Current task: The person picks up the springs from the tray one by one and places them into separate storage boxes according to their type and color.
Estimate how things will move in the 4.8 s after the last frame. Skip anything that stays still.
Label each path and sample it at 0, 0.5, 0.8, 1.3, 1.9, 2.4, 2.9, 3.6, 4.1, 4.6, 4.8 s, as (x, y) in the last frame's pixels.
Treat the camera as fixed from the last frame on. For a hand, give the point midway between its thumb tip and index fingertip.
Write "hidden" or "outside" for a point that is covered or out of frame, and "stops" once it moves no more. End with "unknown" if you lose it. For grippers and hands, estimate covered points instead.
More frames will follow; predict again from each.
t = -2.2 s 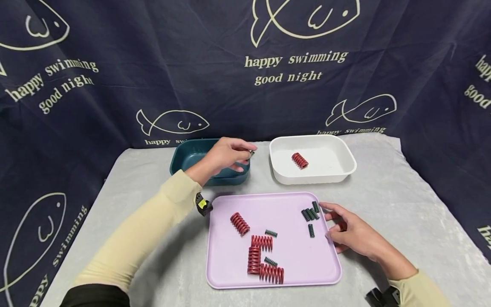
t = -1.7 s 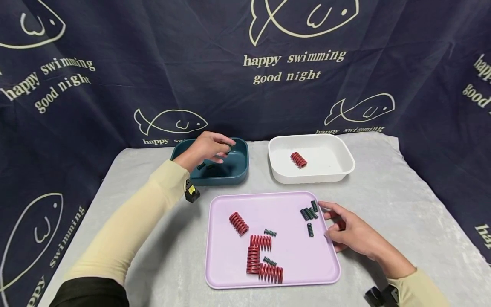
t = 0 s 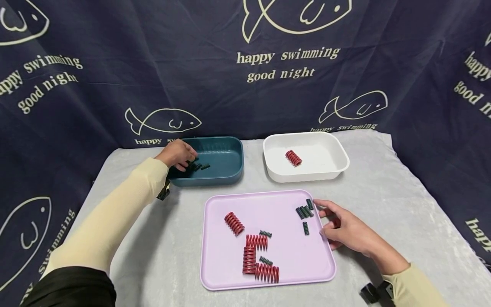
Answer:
small dark green spring: (300, 212) (300, 212) (300, 212) (300, 212) (300, 212) (300, 212) (301, 213) (295, 211) (290, 204) (277, 191) (271, 186)
left hand: (199, 158) (204, 153) (220, 151) (256, 163) (292, 193) (305, 207) (307, 210) (300, 206) (294, 202) (280, 190) (274, 183)

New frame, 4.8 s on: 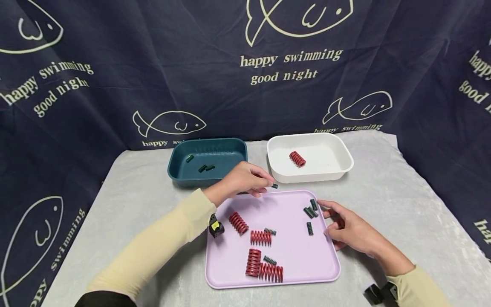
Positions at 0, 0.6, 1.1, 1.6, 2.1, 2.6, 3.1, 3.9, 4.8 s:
small dark green spring: (274, 186) (255, 168) (234, 158) (219, 156) (208, 159) (207, 161) (207, 159) stops
left hand: (277, 184) (258, 166) (237, 157) (221, 154) (213, 158) (212, 160) (218, 147) (268, 171) (308, 207)

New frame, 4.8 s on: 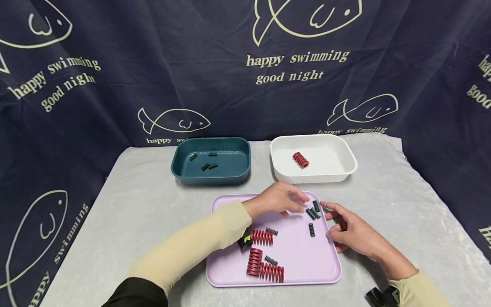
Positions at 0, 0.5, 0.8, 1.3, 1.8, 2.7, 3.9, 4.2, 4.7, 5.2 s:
small dark green spring: (311, 214) (311, 214) (311, 215) (311, 215) (307, 215) (289, 191) (232, 157) (222, 155) (207, 158) (205, 161)
left hand: (311, 208) (315, 210) (314, 211) (317, 213) (310, 211) (293, 191) (234, 156) (225, 154) (212, 157) (210, 159)

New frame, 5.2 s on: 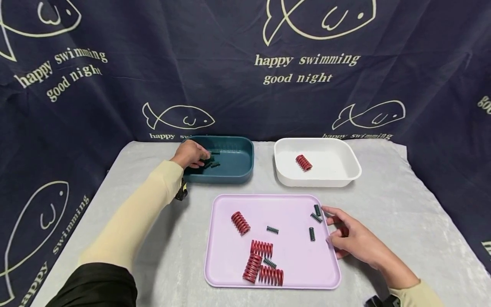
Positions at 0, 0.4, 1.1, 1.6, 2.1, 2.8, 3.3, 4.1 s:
left hand: (213, 157) (213, 159) (248, 147) (289, 175) (307, 199) (320, 204) (325, 210) (321, 218)

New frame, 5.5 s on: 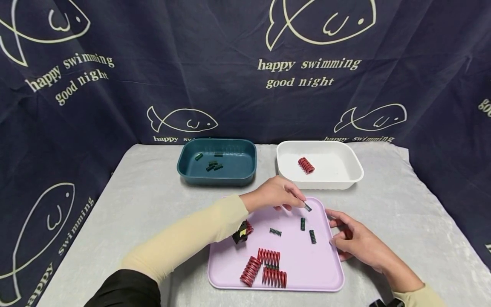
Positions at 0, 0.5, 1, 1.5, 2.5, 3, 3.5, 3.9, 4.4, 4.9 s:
small dark green spring: (307, 206) (274, 169) (246, 153) (223, 151) (210, 162) (215, 172) stops
left hand: (309, 204) (276, 168) (246, 151) (226, 150) (214, 160) (219, 157) (248, 158) (276, 183) (303, 211) (313, 219)

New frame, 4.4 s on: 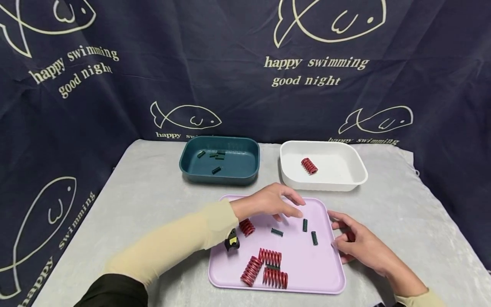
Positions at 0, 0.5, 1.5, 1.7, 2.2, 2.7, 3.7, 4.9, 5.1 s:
small dark green spring: (305, 225) (305, 225) (306, 223) (306, 220) (303, 213) (294, 186) (244, 155) (220, 164) (219, 165)
left hand: (307, 212) (317, 219) (317, 226) (316, 226) (314, 217) (303, 190) (252, 155) (223, 165) (223, 166)

